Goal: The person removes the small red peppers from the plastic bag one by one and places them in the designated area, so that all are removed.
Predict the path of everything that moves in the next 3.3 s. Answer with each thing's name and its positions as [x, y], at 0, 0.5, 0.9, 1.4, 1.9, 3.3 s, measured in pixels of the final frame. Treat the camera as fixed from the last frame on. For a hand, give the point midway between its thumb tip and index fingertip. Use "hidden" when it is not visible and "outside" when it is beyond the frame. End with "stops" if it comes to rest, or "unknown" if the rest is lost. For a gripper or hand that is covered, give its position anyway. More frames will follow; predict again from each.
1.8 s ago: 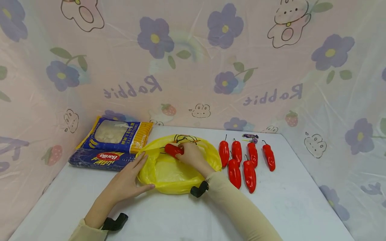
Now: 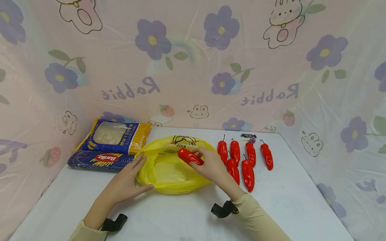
small red pepper: [191, 158] [200, 155] [216, 154] [240, 154] [262, 169] [264, 176]
right hand: [192, 160] [202, 157] [219, 155] [247, 157] [267, 167] [270, 174]

